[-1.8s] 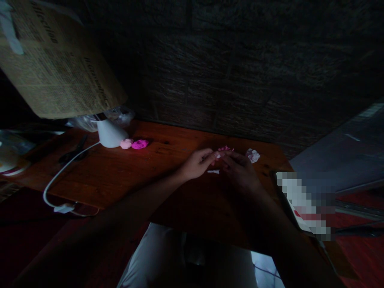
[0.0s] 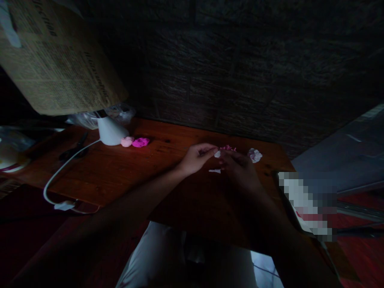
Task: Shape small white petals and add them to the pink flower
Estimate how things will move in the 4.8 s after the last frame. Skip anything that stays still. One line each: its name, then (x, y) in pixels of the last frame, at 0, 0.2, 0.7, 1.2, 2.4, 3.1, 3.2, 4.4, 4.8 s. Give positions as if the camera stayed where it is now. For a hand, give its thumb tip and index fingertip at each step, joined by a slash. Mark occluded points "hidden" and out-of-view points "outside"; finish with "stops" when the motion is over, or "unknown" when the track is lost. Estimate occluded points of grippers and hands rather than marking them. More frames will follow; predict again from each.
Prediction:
left hand: (219, 150)/(219, 151) (220, 151)/(219, 151) (221, 154)/(222, 154) (220, 154)/(219, 154) (219, 152)/(216, 160) (219, 154)/(216, 162) (221, 154)/(216, 163) (219, 158)/(218, 165) (220, 158)/(219, 165)
right hand: (220, 153)/(217, 153) (222, 152)/(218, 156) (220, 154)/(218, 156) (217, 156)/(216, 157) (217, 154)/(216, 159) (220, 154)/(218, 155) (221, 153)/(219, 154) (219, 154)/(219, 160) (221, 152)/(220, 161)

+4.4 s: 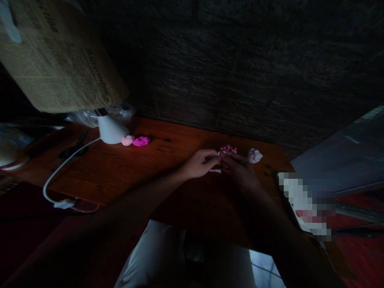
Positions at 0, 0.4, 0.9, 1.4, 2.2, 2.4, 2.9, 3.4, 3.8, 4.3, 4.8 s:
left hand: (220, 158)/(219, 165) (221, 158)/(220, 165) (223, 159)/(221, 166) (221, 153)/(220, 155) (220, 153)/(219, 153) (220, 153)/(219, 154) (220, 152)/(219, 156) (221, 153)/(218, 158) (224, 155)/(219, 160) (222, 155)/(218, 161) (222, 161)/(219, 163)

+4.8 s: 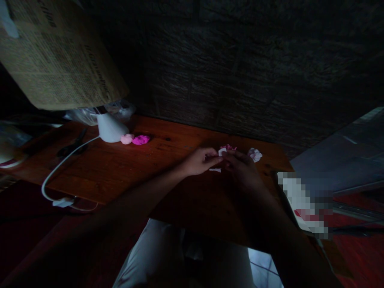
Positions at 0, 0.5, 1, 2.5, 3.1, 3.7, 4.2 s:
small rounded white petal: (222, 151) (229, 148) (229, 148) (226, 147) stops
narrow white petal strip: (216, 170) (218, 169) (218, 146) (222, 148) stops
left hand: (222, 160)/(219, 163) (219, 171)/(221, 170) (219, 153)/(218, 144) (222, 155)/(219, 149) (222, 155)/(221, 144) (222, 155)/(220, 149) (222, 155)/(220, 149)
right hand: (222, 154)/(222, 154) (228, 150)/(228, 148) (227, 151)/(228, 145) (226, 151)/(226, 147) stops

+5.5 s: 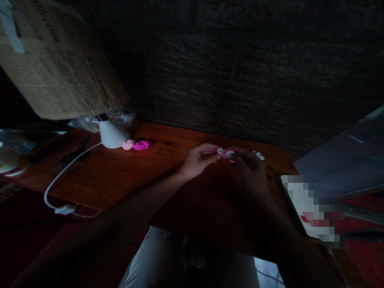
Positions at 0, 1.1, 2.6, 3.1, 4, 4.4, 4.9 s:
small rounded white petal: (230, 154) (225, 154) (225, 152) stops

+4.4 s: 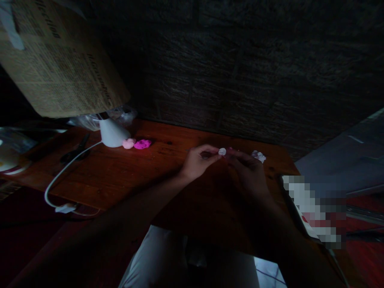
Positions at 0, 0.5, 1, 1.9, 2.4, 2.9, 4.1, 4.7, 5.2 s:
right hand: (226, 156)/(226, 152) (227, 155)/(226, 153) (227, 154)/(225, 153) (226, 154)/(224, 154) (226, 157)/(224, 158) (226, 155)/(223, 156) (222, 159)/(219, 156) (227, 154)/(227, 151) (227, 155)/(225, 155)

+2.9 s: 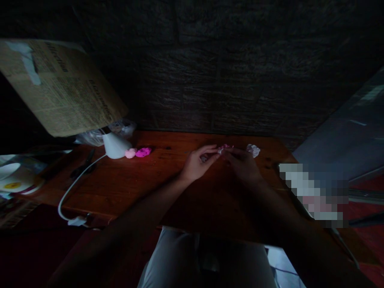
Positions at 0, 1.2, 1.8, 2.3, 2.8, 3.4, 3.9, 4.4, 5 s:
right hand: (220, 150)/(219, 153) (216, 155)/(214, 153) (220, 149)/(221, 147) (220, 150)/(220, 151) (218, 152)/(216, 152) (219, 152)/(218, 144) (220, 152)/(221, 145) stops

